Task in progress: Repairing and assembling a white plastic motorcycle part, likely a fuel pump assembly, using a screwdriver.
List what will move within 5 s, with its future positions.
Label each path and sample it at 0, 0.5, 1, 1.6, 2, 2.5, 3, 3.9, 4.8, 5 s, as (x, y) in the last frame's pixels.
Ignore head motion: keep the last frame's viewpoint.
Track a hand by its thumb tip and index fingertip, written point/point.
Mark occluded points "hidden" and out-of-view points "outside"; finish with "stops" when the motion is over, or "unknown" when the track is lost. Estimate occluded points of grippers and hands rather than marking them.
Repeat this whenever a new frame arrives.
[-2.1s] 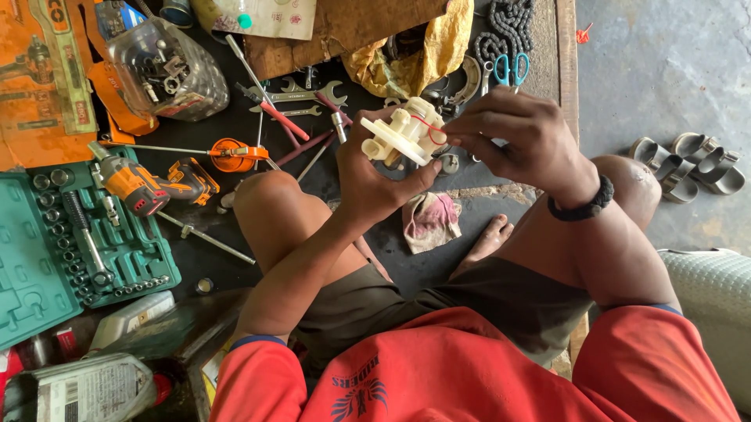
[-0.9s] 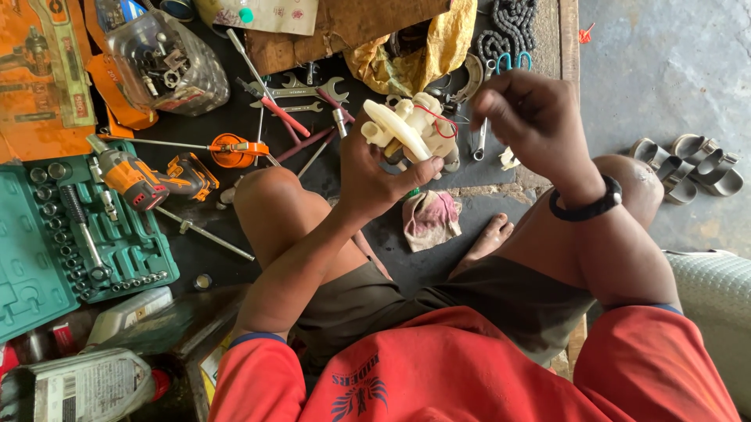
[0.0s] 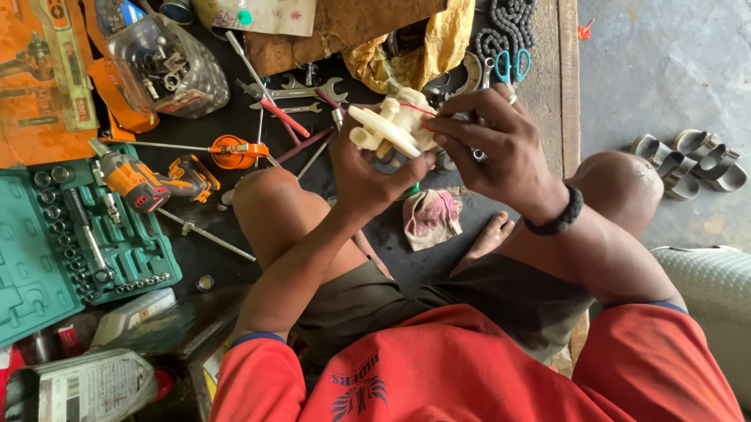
white plastic fuel pump assembly: (394, 127) (399, 128) (406, 133) (401, 129) (400, 127) (398, 128) (399, 127) (397, 129) (407, 138) (404, 136)
small red-handled screwdriver: hidden hidden hidden hidden hidden (489, 190) (480, 171) hidden hidden hidden
left hand: (429, 159)/(399, 114) (435, 160)/(397, 110) (440, 161)/(404, 110) (435, 163)/(398, 111) (434, 163)/(399, 110) (431, 160)/(397, 110) (432, 159)/(397, 108) (432, 160)/(396, 111) (445, 166)/(402, 121) (442, 169)/(398, 115)
right hand: (437, 138)/(429, 124) (442, 129)/(457, 120) (442, 134)/(469, 137) (477, 91)/(488, 81) (433, 140)/(443, 127) (472, 86)/(459, 128) (452, 123)/(449, 126) (439, 143)/(435, 129) (434, 138)/(453, 139) (435, 135)/(450, 136)

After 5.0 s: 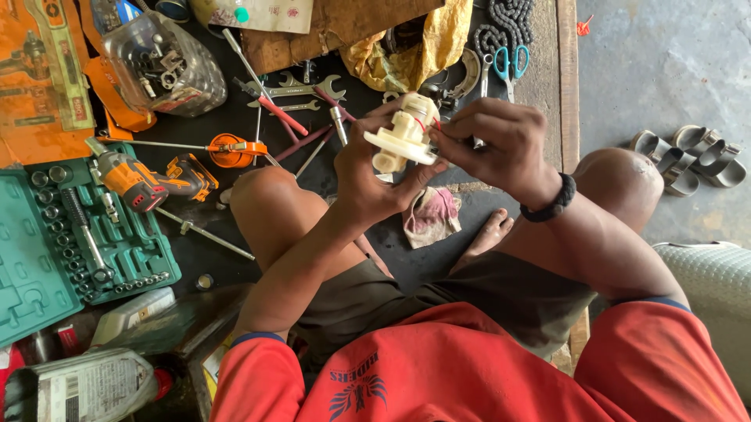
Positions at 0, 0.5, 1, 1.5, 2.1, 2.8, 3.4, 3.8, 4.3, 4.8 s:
white plastic fuel pump assembly: (404, 135) (386, 115) (392, 122) (397, 125) (400, 126) (394, 117) (397, 123) stops
left hand: (442, 168)/(397, 114) (409, 149)/(389, 116) (421, 159)/(389, 107) (430, 158)/(396, 103) (434, 157)/(396, 100) (425, 147)/(388, 99) (429, 153)/(396, 103) (435, 158)/(400, 106) (439, 163)/(405, 108) (438, 157)/(399, 104)
right hand: (435, 134)/(450, 134) (450, 119)/(447, 125) (449, 120)/(453, 121) (444, 126)/(445, 129) (435, 126)/(450, 118) (430, 130)/(452, 98) (427, 134)/(426, 128) (436, 121)/(439, 112) (448, 108)/(456, 107) (424, 127)/(445, 116)

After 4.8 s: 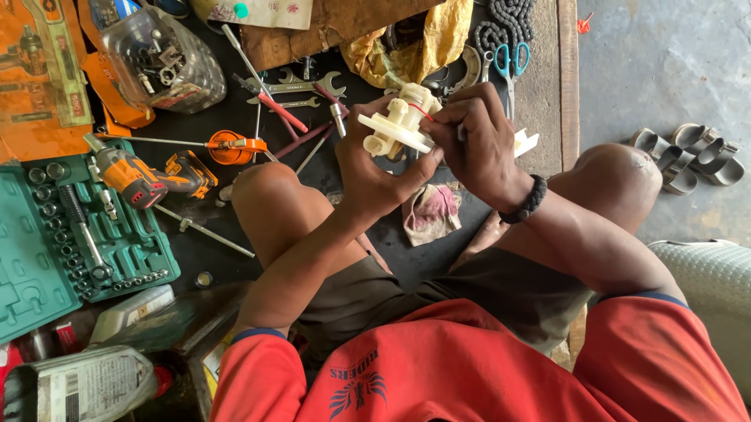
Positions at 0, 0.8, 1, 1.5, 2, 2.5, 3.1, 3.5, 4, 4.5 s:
white plastic fuel pump assembly: (401, 122) (401, 126) (394, 125) (404, 126) (400, 120) (401, 120) (408, 129) (410, 135) (412, 136) (394, 135)
left hand: (437, 154)/(398, 101) (440, 155)/(398, 102) (434, 152)/(391, 100) (441, 156)/(396, 100) (438, 152)/(400, 103) (415, 141)/(389, 102) (410, 131)/(409, 106) (410, 127)/(414, 107) (418, 131)/(421, 113) (380, 135)/(400, 91)
right hand: (423, 124)/(444, 114) (429, 121)/(447, 122) (442, 120)/(445, 126) (435, 119)/(446, 113) (438, 115)/(447, 108) (472, 82)/(460, 79) (448, 130)/(427, 129) (447, 145)/(421, 140) (434, 151)/(428, 150) (474, 89)/(481, 81)

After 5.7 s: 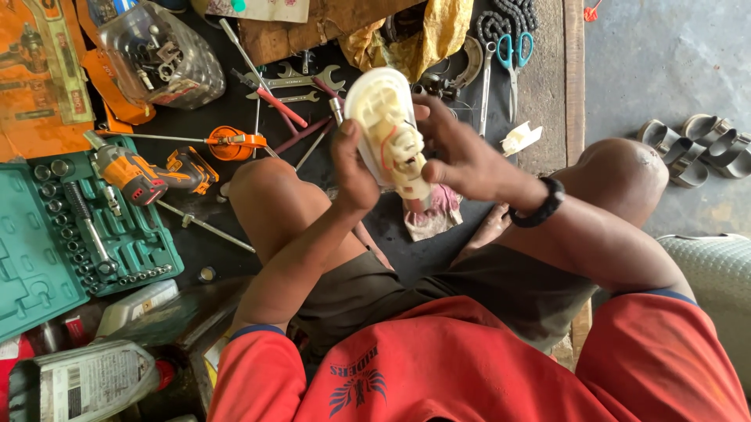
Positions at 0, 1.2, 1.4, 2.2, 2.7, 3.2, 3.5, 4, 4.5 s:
white plastic fuel pump assembly: (391, 135) (413, 127) (412, 134) (411, 137) (414, 132) (408, 124) (409, 125) (401, 135) (393, 123)
left hand: (347, 122)/(396, 99) (408, 146)/(410, 114) (401, 143)/(401, 119) (394, 136)/(394, 115) (401, 138)/(399, 123) (396, 127)/(387, 68) (391, 121)/(380, 64) (371, 127)/(405, 95) (387, 106)/(367, 71)
right hand: (429, 176)/(405, 105) (410, 169)/(417, 127) (406, 171)/(410, 129) (409, 171)/(420, 120) (414, 158)/(419, 113) (411, 168)/(426, 127) (414, 167)/(428, 127) (427, 143)/(411, 128) (415, 132)/(432, 108)

